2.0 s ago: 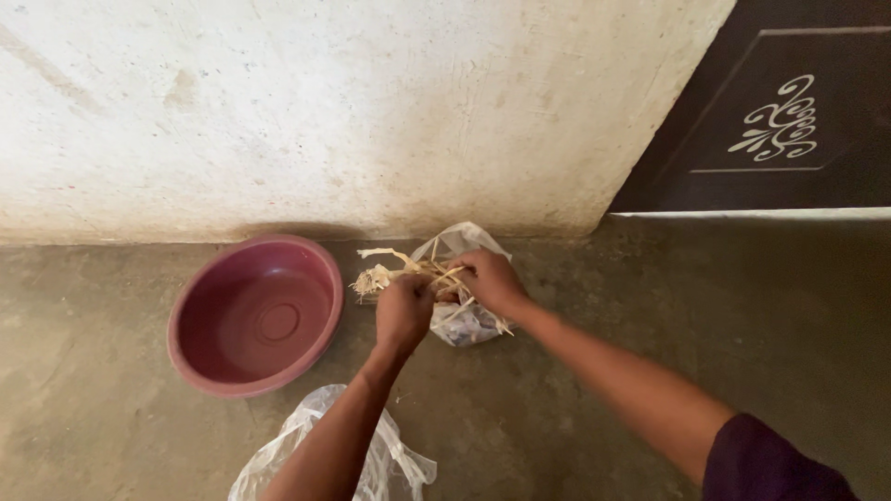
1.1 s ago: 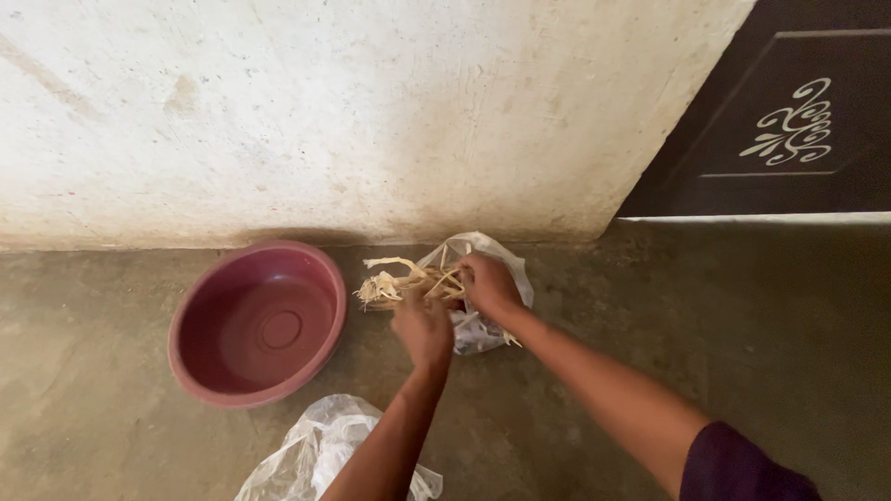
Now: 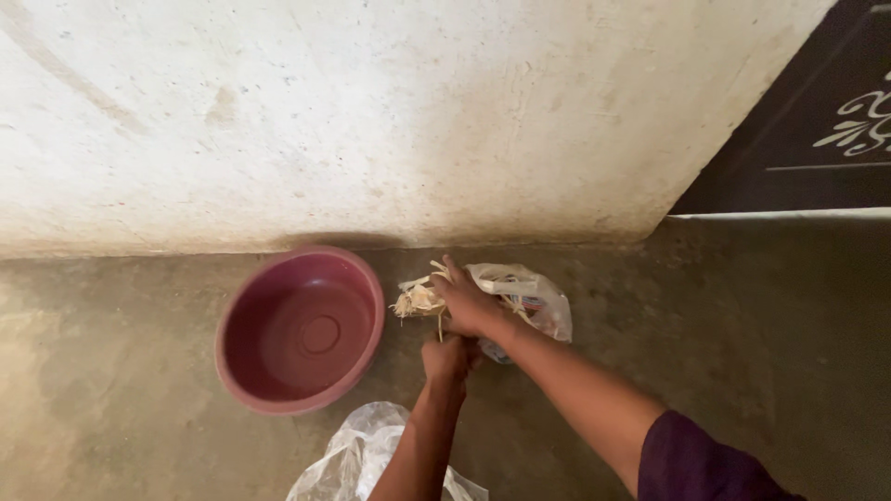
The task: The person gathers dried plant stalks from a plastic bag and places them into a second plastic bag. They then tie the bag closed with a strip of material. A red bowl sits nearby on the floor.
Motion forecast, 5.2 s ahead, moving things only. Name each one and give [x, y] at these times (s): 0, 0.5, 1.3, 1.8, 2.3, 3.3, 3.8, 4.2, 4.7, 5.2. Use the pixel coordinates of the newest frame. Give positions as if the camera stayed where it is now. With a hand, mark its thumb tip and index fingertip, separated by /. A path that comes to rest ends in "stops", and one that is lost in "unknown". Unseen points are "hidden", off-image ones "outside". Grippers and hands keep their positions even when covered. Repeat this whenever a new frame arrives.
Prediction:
bundle of dried plant stalks: [434, 298] [445, 300] [461, 295] [490, 302] [493, 309] [499, 293] [491, 288] [471, 285] [470, 307] [469, 333]
small clear plastic bag of scraps: [517, 309] [515, 308] [511, 310] [503, 305] [522, 315] [511, 312] [506, 306] [486, 306] [491, 325] [488, 346]
left hand: [466, 331]/[467, 331] [444, 336]/[443, 341] [444, 299]/[449, 295] [420, 299]/[429, 284] [465, 305]/[486, 291] [449, 283]/[452, 283] [424, 272]/[426, 277] [432, 267]/[436, 264] [438, 289]/[442, 258] [461, 295]/[444, 274]
right hand: [450, 317]/[435, 274] [447, 310]/[441, 292] [459, 310]/[453, 281] [490, 301]/[471, 290] [491, 334]/[486, 310] [549, 269]/[505, 232] [541, 254]/[542, 258] [503, 243]/[494, 241] [475, 281]/[461, 257] [460, 297]/[442, 289]

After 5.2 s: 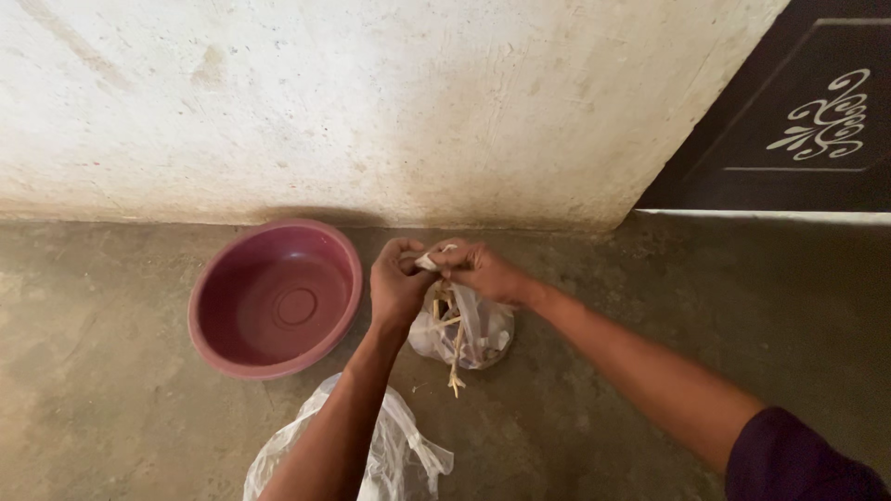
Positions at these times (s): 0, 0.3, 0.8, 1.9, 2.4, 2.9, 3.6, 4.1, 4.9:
bundle of dried plant stalks: [445, 305] [451, 294] [454, 292] [454, 274] [453, 283] [446, 280] [450, 292] [456, 293] [448, 275]
small clear plastic bag of scraps: [464, 319] [465, 309] [469, 310] [468, 303] [466, 305] [462, 305] [466, 306] [469, 305] [466, 296]
left hand: [439, 269]/[424, 249] [447, 262]/[427, 238] [436, 270]/[431, 260] [444, 320]/[441, 317] [434, 340]/[435, 336] [442, 327]/[434, 324] [479, 348]/[479, 347] [480, 366]/[481, 366] [472, 326]/[489, 300]
right hand: [439, 272]/[422, 264] [448, 255]/[443, 242] [456, 264]/[448, 263] [479, 250]/[477, 247] [495, 248]/[489, 248] [470, 264]/[474, 271] [476, 244]/[471, 242] [494, 243]/[489, 241] [467, 262]/[466, 259]

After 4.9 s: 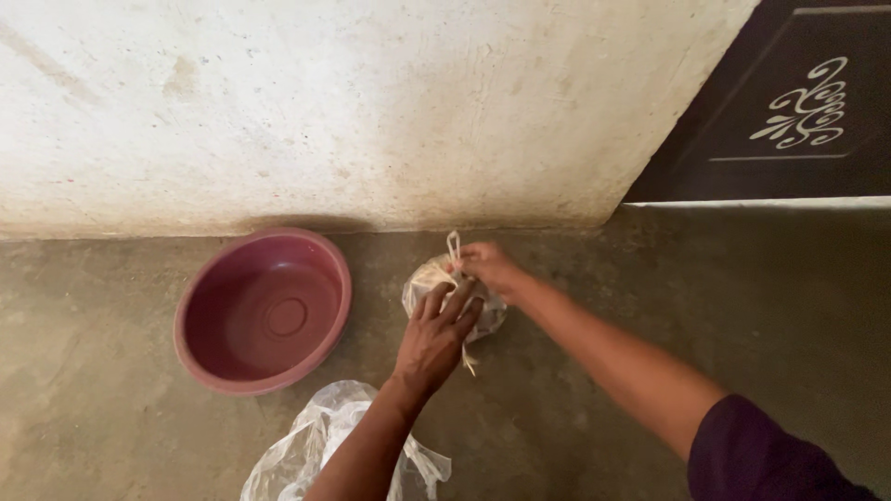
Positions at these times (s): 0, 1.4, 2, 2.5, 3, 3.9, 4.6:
bundle of dried plant stalks: [436, 276] [448, 283] [459, 281] [452, 278] hidden hidden hidden
small clear plastic bag of scraps: [455, 296] [465, 301] [474, 299] [474, 300] [471, 304] [451, 329] [457, 323]
left hand: [462, 327]/[478, 300] [480, 330]/[485, 328] [481, 328]/[487, 323] [483, 305]/[480, 307] [460, 277]/[456, 283] [425, 279]/[427, 270] [449, 287]/[444, 290]
right hand: [455, 261]/[454, 258] [474, 252]/[469, 256] [486, 247]/[481, 250] [489, 252]/[465, 236] [466, 270]/[468, 278] [447, 292]/[448, 299] [454, 278]/[458, 289]

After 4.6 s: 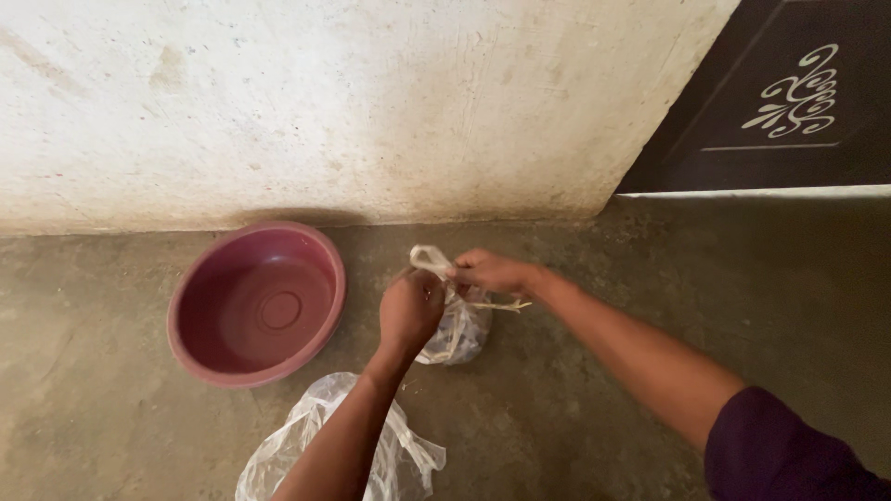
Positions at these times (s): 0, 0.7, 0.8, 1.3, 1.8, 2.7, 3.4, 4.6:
right hand: [448, 276]/[452, 287] [447, 279]/[460, 289] [449, 284]/[461, 292] [446, 286]/[447, 286] [446, 280]/[446, 286] [444, 285]/[438, 264] [445, 287]/[431, 258] [440, 288]/[440, 269]

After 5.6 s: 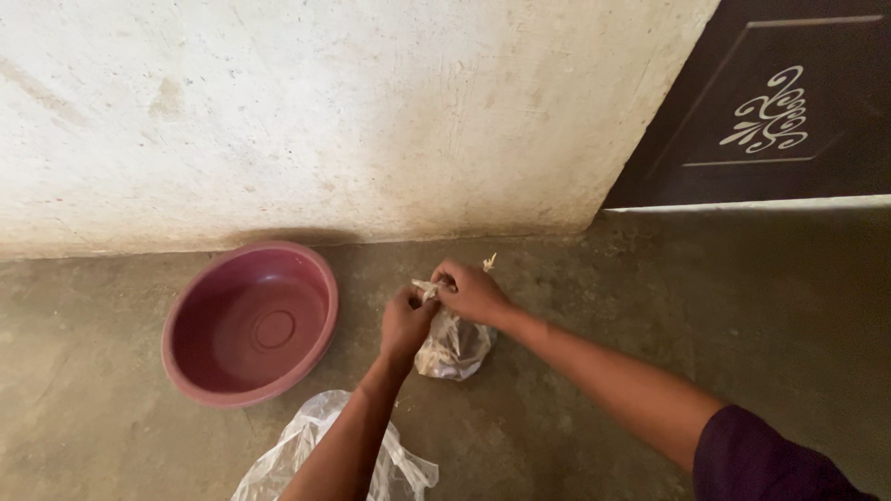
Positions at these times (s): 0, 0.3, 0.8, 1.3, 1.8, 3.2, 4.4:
small clear plastic bag of scraps: [454, 338] [452, 334] [448, 307] [463, 293] [475, 277] [454, 246] [496, 224]
left hand: [436, 301]/[428, 305] [435, 294]/[427, 301] [439, 274]/[431, 268] [454, 274]/[453, 260] [466, 271]/[459, 249] [462, 256]/[456, 245] [528, 222]/[523, 202]
right hand: [440, 291]/[440, 281] [441, 289]/[441, 274] [446, 305]/[442, 267] [461, 281]/[464, 264] [484, 255]/[483, 243] [474, 250]/[479, 222] [548, 219]/[540, 187]

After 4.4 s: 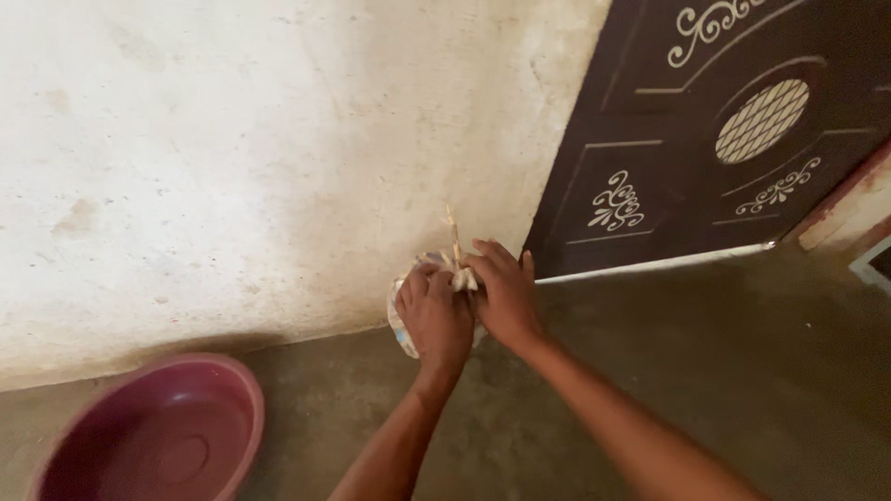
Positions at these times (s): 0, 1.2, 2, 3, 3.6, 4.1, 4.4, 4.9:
small clear plastic bag of scraps: [432, 299] [530, 241] [450, 249] [265, 422] [259, 425] outside outside outside
left hand: [459, 295]/[452, 277] [530, 205]/[533, 189] [432, 212]/[429, 207] [209, 419]/[192, 427] [201, 402]/[171, 389] outside outside outside
right hand: [476, 289]/[465, 262] [526, 211]/[532, 187] [454, 200]/[449, 175] [264, 392]/[252, 366] [274, 351]/[268, 329] [149, 495]/[127, 476] outside outside

